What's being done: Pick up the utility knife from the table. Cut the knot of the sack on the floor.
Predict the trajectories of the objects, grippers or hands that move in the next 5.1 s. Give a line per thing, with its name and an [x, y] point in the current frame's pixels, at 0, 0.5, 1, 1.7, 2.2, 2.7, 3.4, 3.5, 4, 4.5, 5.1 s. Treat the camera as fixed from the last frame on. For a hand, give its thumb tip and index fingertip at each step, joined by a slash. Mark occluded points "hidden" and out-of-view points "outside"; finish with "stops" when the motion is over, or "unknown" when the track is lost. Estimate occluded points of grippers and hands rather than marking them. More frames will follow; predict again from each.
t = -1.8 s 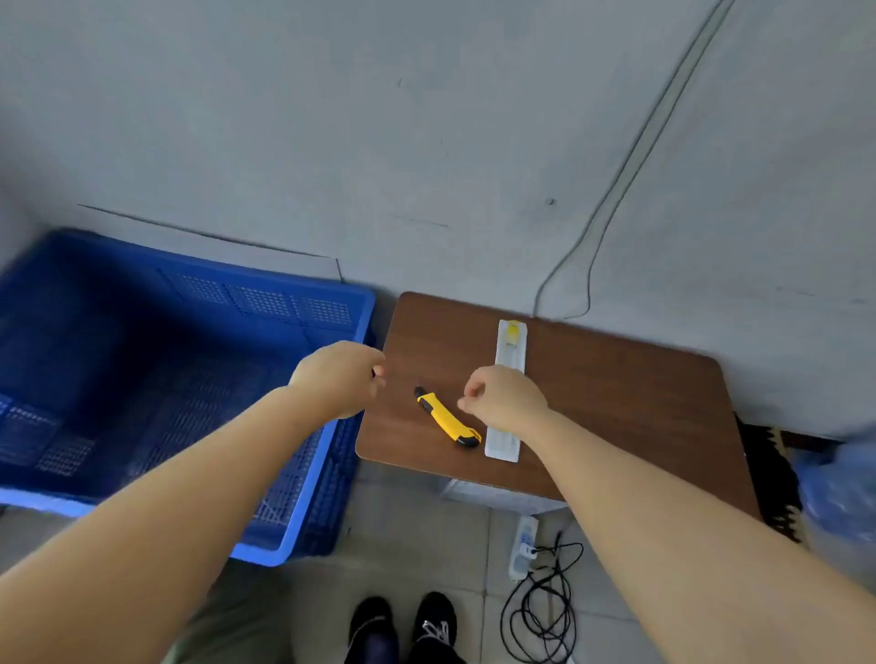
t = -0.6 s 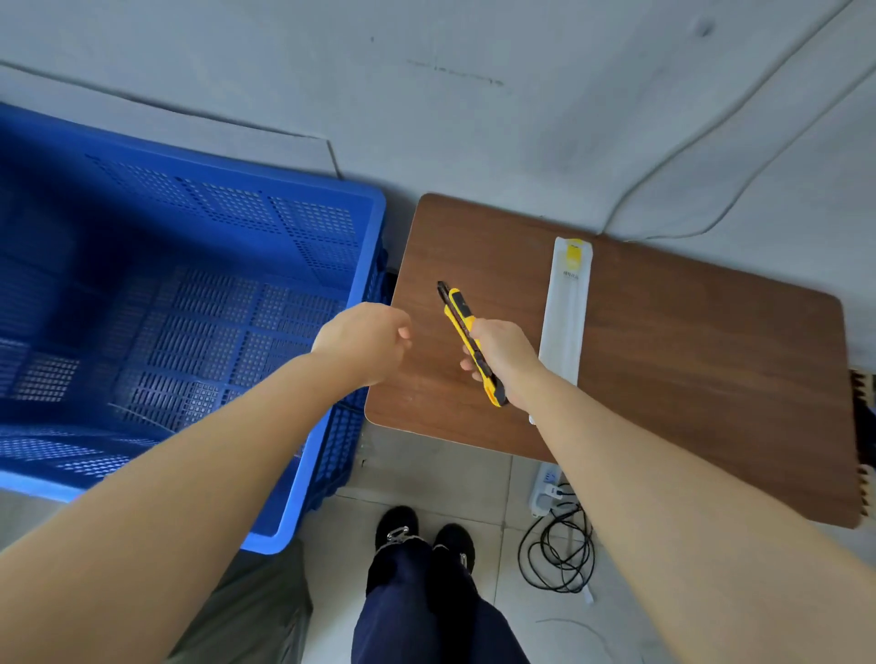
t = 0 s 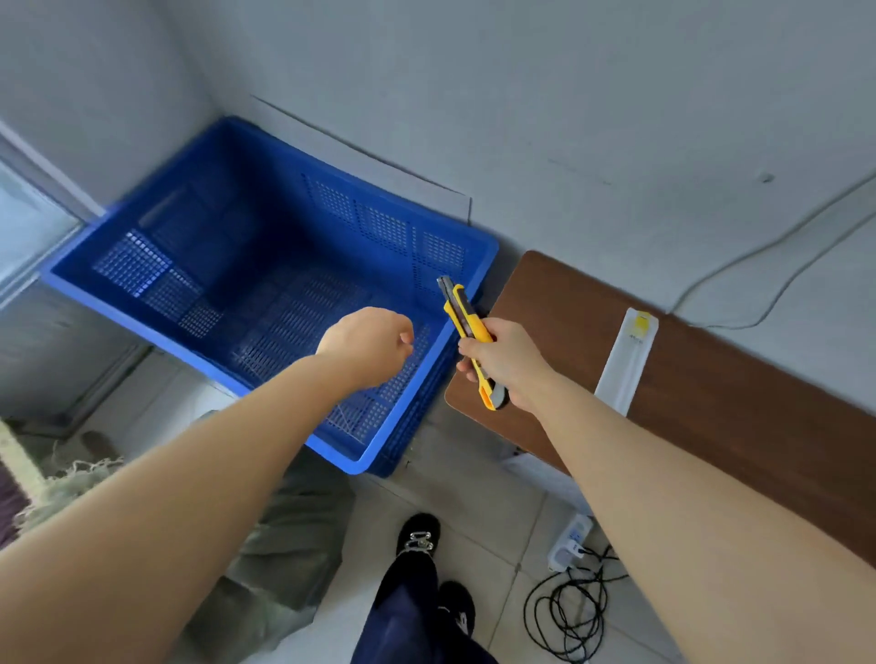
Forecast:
yellow and black utility knife: [474, 342] [330, 413] [211, 496] [122, 537] [192, 500] [166, 503] [137, 513] [137, 513] [142, 512] [147, 510] [74, 511]
green woven sack: [267, 541] [267, 541] [267, 541] [267, 541] [246, 534] [242, 537] [251, 522] [251, 523] [253, 521] [253, 522] [194, 508]
white zip tie: hidden hidden hidden hidden hidden hidden [92, 548] [91, 553] [100, 554] [105, 563] [69, 558]
left hand: [402, 340]/[407, 346] [255, 429]/[267, 426] [87, 515]/[128, 498] [30, 562]/[76, 546] [122, 521]/[163, 496] [119, 507]/[127, 506] [84, 520]/[110, 502] [81, 522]/[108, 508] [90, 520]/[112, 512] [88, 531]/[99, 523] [27, 545]/[40, 524]
right hand: [462, 342]/[458, 338] [309, 399]/[317, 416] [170, 484]/[189, 491] [91, 511]/[98, 528] [160, 485]/[176, 487] [137, 488]/[142, 504] [113, 519]/[113, 514] [110, 522]/[115, 514] [110, 517]/[120, 511] [109, 516]/[134, 507] [41, 521]/[50, 515]

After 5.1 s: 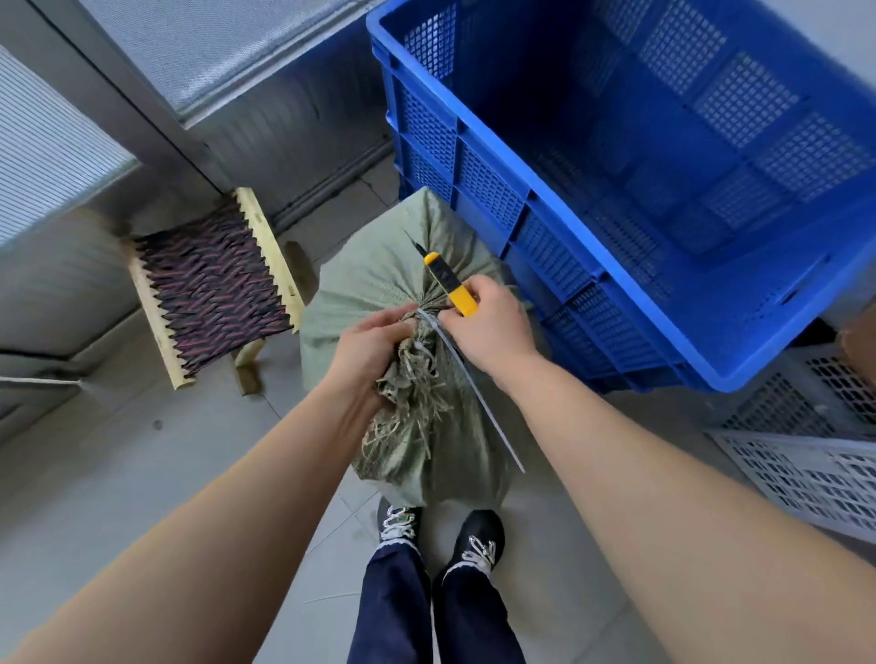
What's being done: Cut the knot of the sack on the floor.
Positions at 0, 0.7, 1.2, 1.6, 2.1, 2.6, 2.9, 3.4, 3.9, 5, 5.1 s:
yellow and black utility knife: [471, 311] [497, 344] [497, 343] [497, 342] [507, 339] [504, 342] [505, 349] [519, 350] [532, 357] [544, 343] [545, 342]
green woven sack: [418, 353] [408, 344] [404, 344] [404, 346] [411, 346] [408, 344] [410, 345] [420, 347] [425, 350] [436, 352] [436, 352]
white zip tie: [458, 363] [428, 292] [425, 292] hidden hidden hidden hidden hidden hidden hidden hidden
left hand: [414, 331]/[422, 312] [423, 318]/[421, 286] [426, 316]/[418, 299] [421, 330]/[426, 324] [431, 336]/[430, 310] [417, 334]/[423, 306] [420, 333]/[424, 304] [432, 333]/[428, 299] [446, 335]/[447, 307] [439, 331]/[455, 278] [441, 333]/[463, 289]
right hand: [439, 309]/[453, 305] [456, 325]/[482, 317] [457, 323]/[487, 314] [455, 322]/[486, 322] [462, 319]/[489, 329] [462, 328]/[486, 314] [466, 334]/[490, 317] [478, 336]/[503, 319] [489, 338]/[513, 328] [496, 330]/[517, 318] [500, 329]/[523, 315]

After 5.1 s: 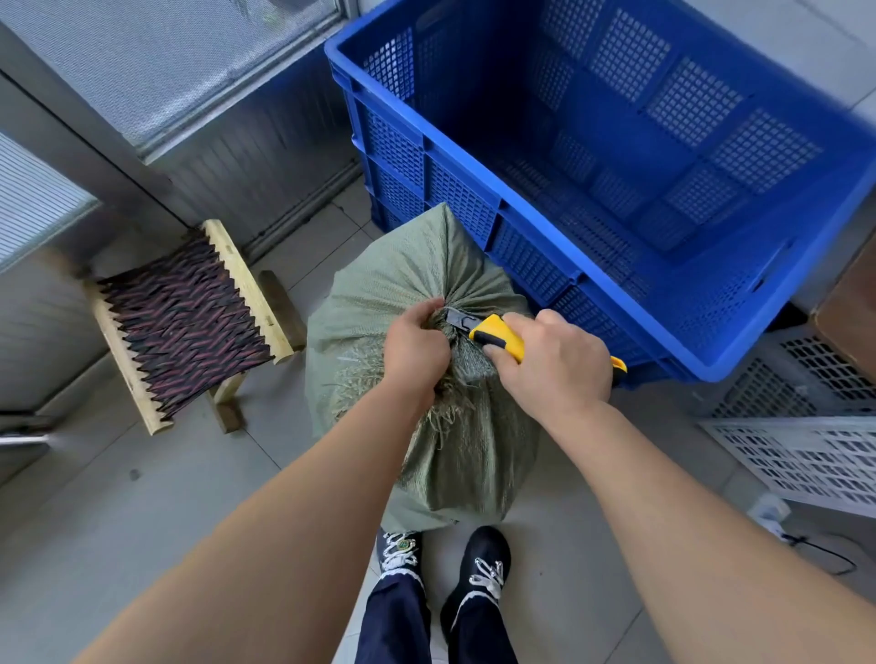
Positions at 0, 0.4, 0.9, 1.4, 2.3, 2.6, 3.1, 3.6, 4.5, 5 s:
yellow and black utility knife: [531, 348] [538, 349] [530, 347] [531, 343] [529, 337] [526, 334] [528, 344] [546, 348] [514, 338] [520, 309]
left hand: [425, 348]/[443, 301] [428, 345]/[439, 305] [427, 344]/[437, 307] [421, 345]/[430, 307] [427, 342]/[438, 310] [431, 330]/[432, 301] [429, 339]/[444, 297] [457, 325]/[476, 322] [428, 329]/[422, 312] [422, 324]/[423, 310]
right hand: [484, 338]/[506, 322] [492, 335]/[513, 340] [482, 331]/[507, 342] [481, 325]/[510, 341] [478, 323]/[501, 320] [477, 322]/[501, 327] [485, 341]/[506, 317] [501, 342]/[522, 315] [479, 336]/[504, 307] [494, 290]/[508, 298]

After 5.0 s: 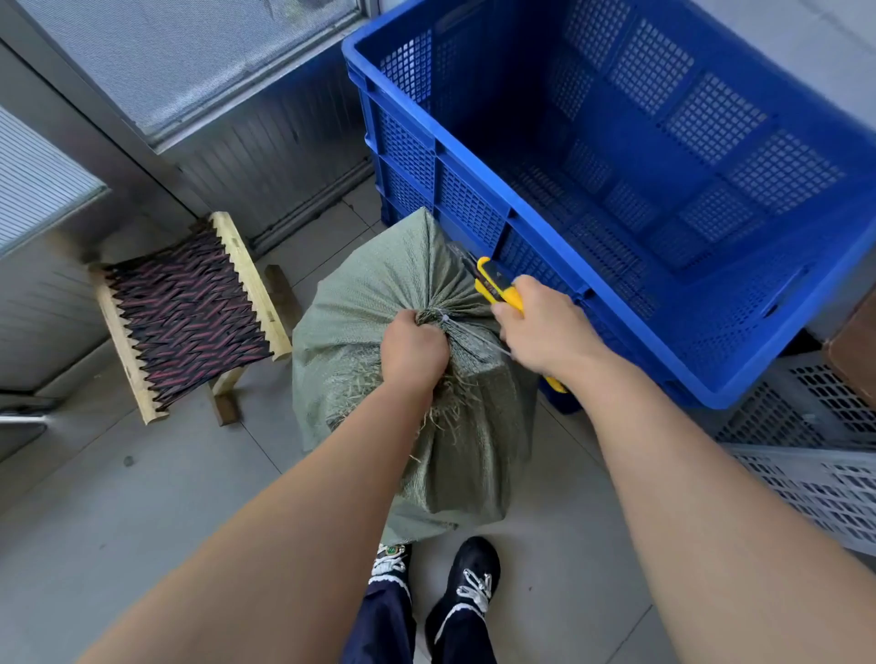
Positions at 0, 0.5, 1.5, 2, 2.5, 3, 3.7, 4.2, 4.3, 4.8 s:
yellow and black utility knife: [521, 324] [508, 339] [515, 360] [521, 363] [520, 371] [539, 378] [556, 377] [563, 380] [561, 376] [556, 371]
green woven sack: [415, 372] [409, 373] [407, 375] [409, 377] [408, 373] [423, 372] [432, 373] stops
left hand: [421, 333]/[424, 317] [412, 336]/[420, 316] [410, 347]/[424, 315] [424, 337]/[433, 317] [430, 338]/[436, 304] [445, 332]/[461, 315] [458, 332]/[471, 317] [454, 333]/[475, 312] [453, 333]/[473, 313] [451, 334]/[469, 318]
right hand: [496, 303]/[510, 312] [479, 315]/[483, 331] [481, 337]/[500, 342] [482, 336]/[506, 337] [483, 345]/[507, 343] [503, 354]/[528, 347] [521, 346]/[540, 338] [529, 352]/[549, 344] [525, 347]/[544, 344] [519, 343]/[534, 345]

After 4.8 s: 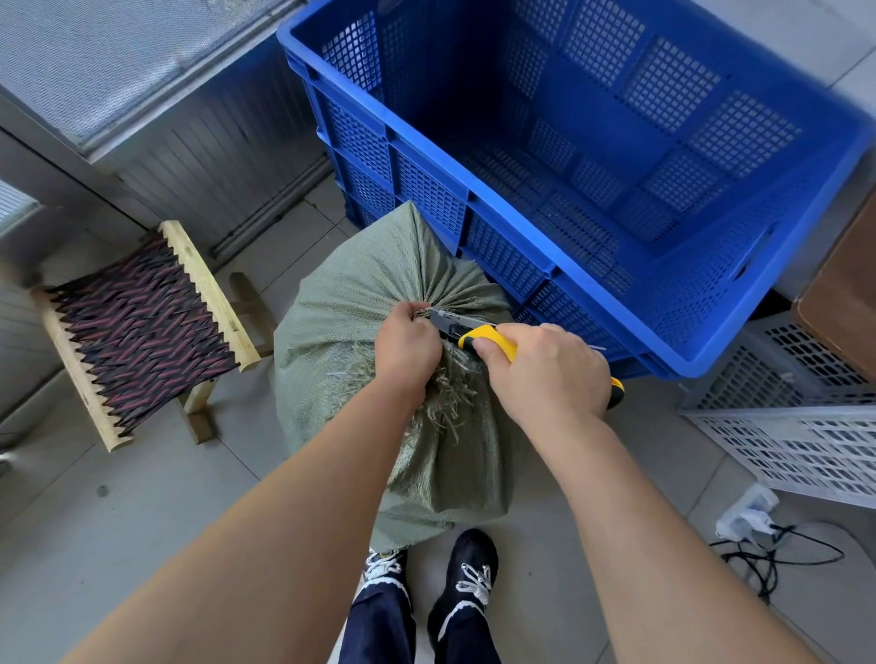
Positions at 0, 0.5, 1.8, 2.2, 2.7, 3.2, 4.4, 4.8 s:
yellow and black utility knife: [523, 355] [518, 358] [499, 352] [524, 356] [437, 334] [456, 337] stops
green woven sack: [397, 372] [396, 376] [383, 377] [391, 393] [366, 393] [364, 390] [362, 392] [359, 396]
white zip tie: hidden hidden hidden [460, 423] [428, 430] [421, 408] [459, 409] [449, 398]
left hand: [413, 326]/[432, 308] [421, 327]/[429, 309] [406, 328]/[398, 330] [420, 361]/[405, 343] [392, 346]/[378, 330] [375, 295]/[368, 315] [406, 338]/[400, 355] [394, 342]/[379, 323]
right hand: [480, 329]/[499, 329] [476, 333]/[502, 330] [439, 341]/[475, 329] [474, 337]/[512, 336] [411, 338]/[415, 342] [415, 327]/[419, 327] [413, 337]/[409, 333] [415, 336]/[411, 332]

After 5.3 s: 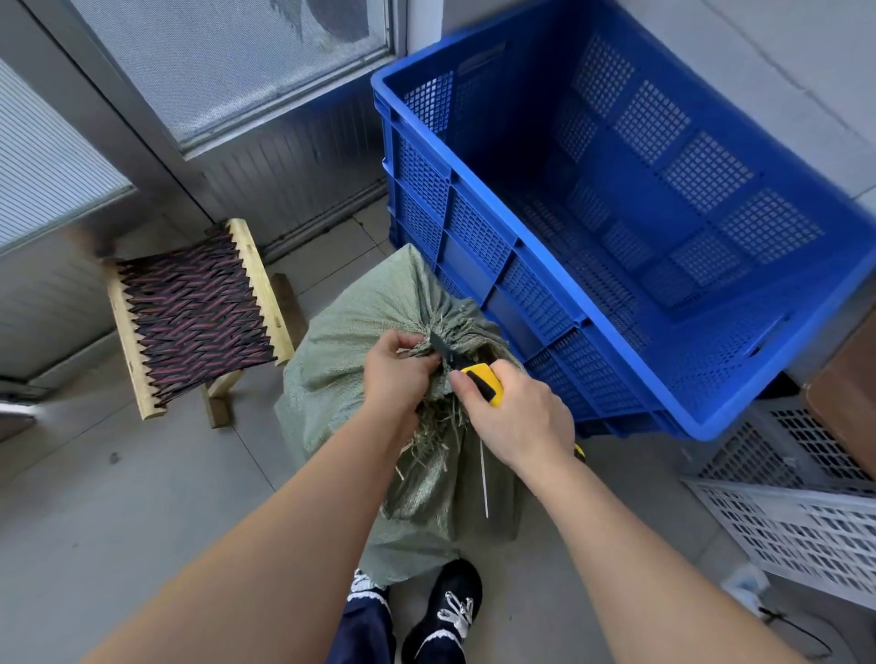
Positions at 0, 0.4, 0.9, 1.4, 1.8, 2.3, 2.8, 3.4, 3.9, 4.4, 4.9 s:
yellow and black utility knife: [506, 400] [518, 409] [522, 408] [527, 393] [531, 385] [540, 394] [556, 391] [552, 380] [509, 386] [522, 389] [534, 395]
green woven sack: [401, 408] [402, 417] [405, 420] [408, 415] [408, 414] [415, 412] [425, 412] [427, 415] [415, 416] [441, 439] [436, 442]
white zip tie: [480, 449] [486, 464] [495, 474] [503, 463] [500, 458] [528, 473] [539, 466] [534, 457] [500, 463] [540, 491] [540, 491]
left hand: [437, 361]/[423, 346] [433, 370]/[422, 352] [442, 359]/[429, 350] [444, 352]/[441, 347] [441, 352]/[440, 333] [454, 342]/[466, 343] [462, 349]/[469, 319] [460, 340]/[475, 351] [425, 352]/[434, 363] [464, 364]/[467, 363] [422, 333]/[423, 347]
right hand: [453, 367]/[488, 397] [457, 378]/[500, 404] [466, 373]/[508, 377] [470, 357]/[510, 363] [469, 355]/[509, 363] [489, 356]/[525, 361] [503, 357]/[538, 361] [498, 355]/[534, 350] [455, 365]/[489, 362] [472, 343]/[482, 363] [487, 376]/[498, 377]

